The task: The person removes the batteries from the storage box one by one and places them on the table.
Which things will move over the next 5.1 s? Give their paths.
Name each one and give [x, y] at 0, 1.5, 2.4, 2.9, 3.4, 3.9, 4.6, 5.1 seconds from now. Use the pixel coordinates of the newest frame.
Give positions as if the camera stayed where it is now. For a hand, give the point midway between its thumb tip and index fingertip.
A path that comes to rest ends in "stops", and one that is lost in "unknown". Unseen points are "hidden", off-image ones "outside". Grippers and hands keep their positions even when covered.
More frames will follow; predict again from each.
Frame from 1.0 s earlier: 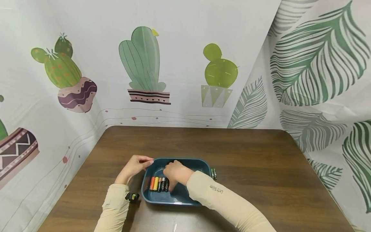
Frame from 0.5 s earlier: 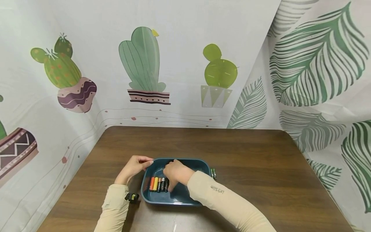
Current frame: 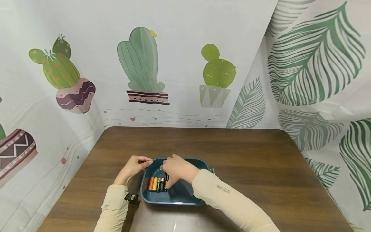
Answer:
black and gold battery: [167, 177] [181, 165] [199, 160] [208, 162] [215, 165] [217, 172] stops
right hand: [164, 180] [182, 167] [201, 163] [210, 163] [217, 167] [219, 172] stops

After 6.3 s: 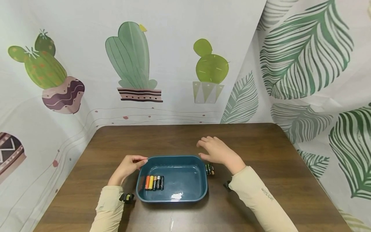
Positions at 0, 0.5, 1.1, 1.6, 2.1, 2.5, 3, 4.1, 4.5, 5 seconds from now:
black battery: [162, 182] [162, 182] [162, 182] [162, 182] [162, 182] [161, 183] [162, 183] [163, 182] [165, 180] [168, 177]
right hand: [199, 152] [184, 155] [167, 164] [160, 170] [158, 182] [160, 185] [160, 184] [163, 184] [163, 181] [165, 177]

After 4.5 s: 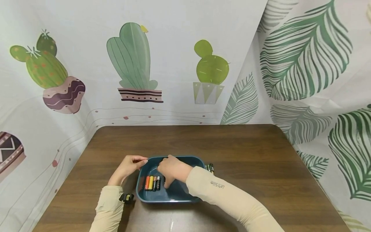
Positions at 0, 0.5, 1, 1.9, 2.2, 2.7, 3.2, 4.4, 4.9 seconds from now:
black battery: [165, 180] [168, 177] [174, 169] [190, 160] [199, 158] [207, 158] [213, 160] [216, 169] [216, 169]
right hand: [164, 182] [165, 178] [174, 172] [191, 164] [200, 162] [208, 161] [215, 163] [216, 169] [216, 169]

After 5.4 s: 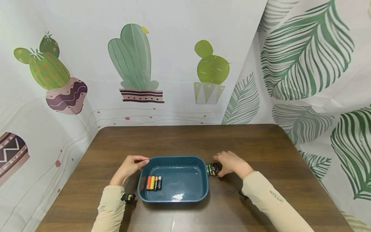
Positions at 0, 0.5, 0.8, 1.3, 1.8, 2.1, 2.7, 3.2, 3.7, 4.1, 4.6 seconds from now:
right hand: [217, 169] [214, 163] [205, 158] [184, 158] [167, 162] [161, 166] [157, 177] [157, 183] stops

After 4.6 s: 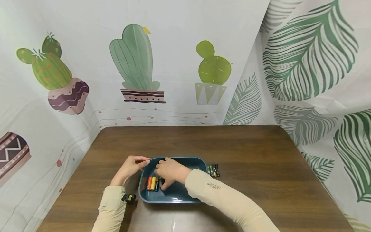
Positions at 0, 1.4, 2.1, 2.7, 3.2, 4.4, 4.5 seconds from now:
black battery with silver top: [161, 182] [177, 166] [190, 161] [203, 160] [214, 161] [221, 169] [221, 169]
right hand: [159, 183] [176, 167] [190, 162] [203, 161] [214, 162] [222, 169] [222, 169]

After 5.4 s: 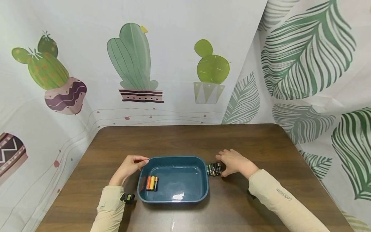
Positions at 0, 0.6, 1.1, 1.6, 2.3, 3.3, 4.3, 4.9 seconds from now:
right hand: [220, 168] [209, 159] [189, 157] [169, 161] [156, 176] [155, 185] [155, 185] [157, 180]

